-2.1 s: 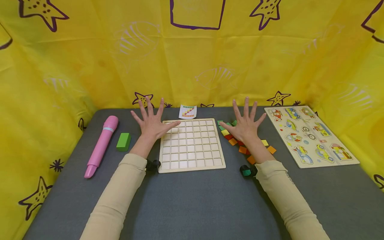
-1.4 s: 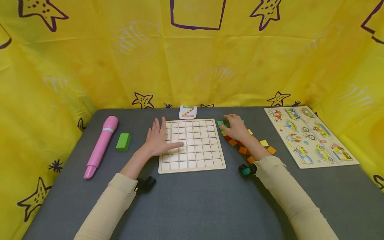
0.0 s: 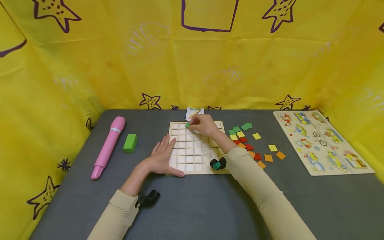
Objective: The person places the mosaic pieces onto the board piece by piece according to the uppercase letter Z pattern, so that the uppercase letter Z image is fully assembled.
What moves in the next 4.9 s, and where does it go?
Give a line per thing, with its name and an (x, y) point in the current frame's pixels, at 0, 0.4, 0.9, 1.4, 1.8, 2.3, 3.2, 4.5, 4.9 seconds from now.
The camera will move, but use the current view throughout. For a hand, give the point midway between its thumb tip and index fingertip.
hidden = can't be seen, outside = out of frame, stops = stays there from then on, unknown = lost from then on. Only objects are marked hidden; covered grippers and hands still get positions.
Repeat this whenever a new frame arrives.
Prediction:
green square tile: (232, 132) (232, 132) (232, 132) (230, 129) (230, 127) (193, 126) stops
green square tile: (236, 129) (236, 129) (236, 129) (236, 129) (236, 129) (236, 129) (238, 128) (196, 125) (197, 126)
right hand: (188, 127) (182, 127) (223, 126) (228, 129) (227, 127) (193, 128) (236, 128) (197, 126) (229, 123)

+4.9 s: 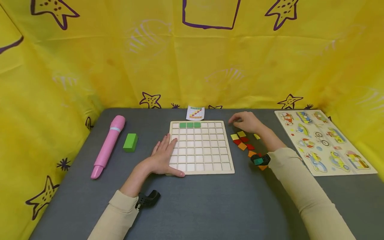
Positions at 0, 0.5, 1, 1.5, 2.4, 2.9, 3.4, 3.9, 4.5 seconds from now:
green square tile: (244, 127) (243, 127) (214, 123) (203, 126) stops
green square tile: (251, 125) (251, 125) (251, 125) (251, 125) (248, 125) (222, 124) (211, 125) stops
right hand: (230, 123) (243, 127) (215, 125) (206, 126) (246, 125) (222, 125) (211, 127) (232, 137) (235, 137)

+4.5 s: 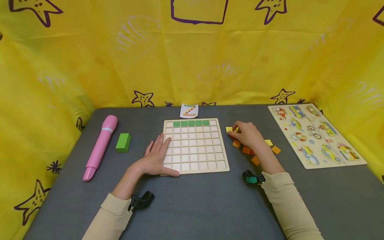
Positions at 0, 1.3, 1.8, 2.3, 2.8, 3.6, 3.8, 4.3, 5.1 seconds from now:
red quarter-circle tile: hidden (220, 129) (207, 128) stops
yellow square tile: (229, 129) (229, 129) (229, 129) (229, 129) (229, 129) (227, 130) (221, 128) (202, 129) (198, 129)
right hand: (229, 133) (216, 132) (205, 129) (212, 125) (234, 130) (226, 131) (221, 131) (202, 132) (200, 130)

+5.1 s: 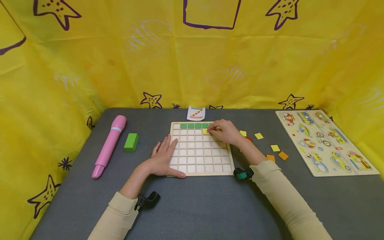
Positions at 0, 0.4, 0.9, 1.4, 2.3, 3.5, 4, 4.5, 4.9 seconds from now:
red quarter-circle tile: hidden hidden (247, 140) (241, 139) (227, 136) (206, 137) stops
yellow square tile: (243, 133) (243, 133) (243, 133) (243, 133) (243, 133) (243, 133) (242, 131) (241, 132) (231, 131)
right hand: (207, 132) (229, 133) (246, 141) (241, 140) (223, 138) (210, 136) (238, 131) (240, 132) (230, 133)

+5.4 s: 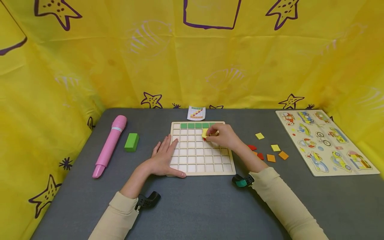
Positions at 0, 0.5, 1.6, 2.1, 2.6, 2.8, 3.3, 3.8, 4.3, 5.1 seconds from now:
red quarter-circle tile: (252, 147) (252, 147) (250, 147) (251, 146) (252, 146) (249, 144) (246, 142) (246, 142) (223, 139) (199, 144)
right hand: (205, 138) (198, 140) (245, 146) (247, 143) (250, 147) (247, 144) (244, 145) (242, 143) (219, 142) (197, 144)

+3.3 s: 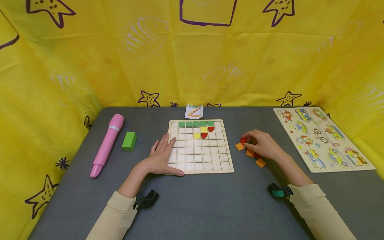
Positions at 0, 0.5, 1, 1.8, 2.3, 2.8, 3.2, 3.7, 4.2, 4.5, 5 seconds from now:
red quarter-circle tile: (244, 140) (244, 140) (221, 137) (197, 143) stops
yellow square tile: (257, 134) (257, 134) (257, 134) (257, 134) (257, 134) (256, 134) (250, 135) (245, 135) (223, 137) (205, 140) (189, 142)
right hand: (242, 142) (240, 141) (217, 140) (194, 143) (209, 140) (251, 134) (251, 135) (245, 136) (222, 138) (204, 142) (189, 146)

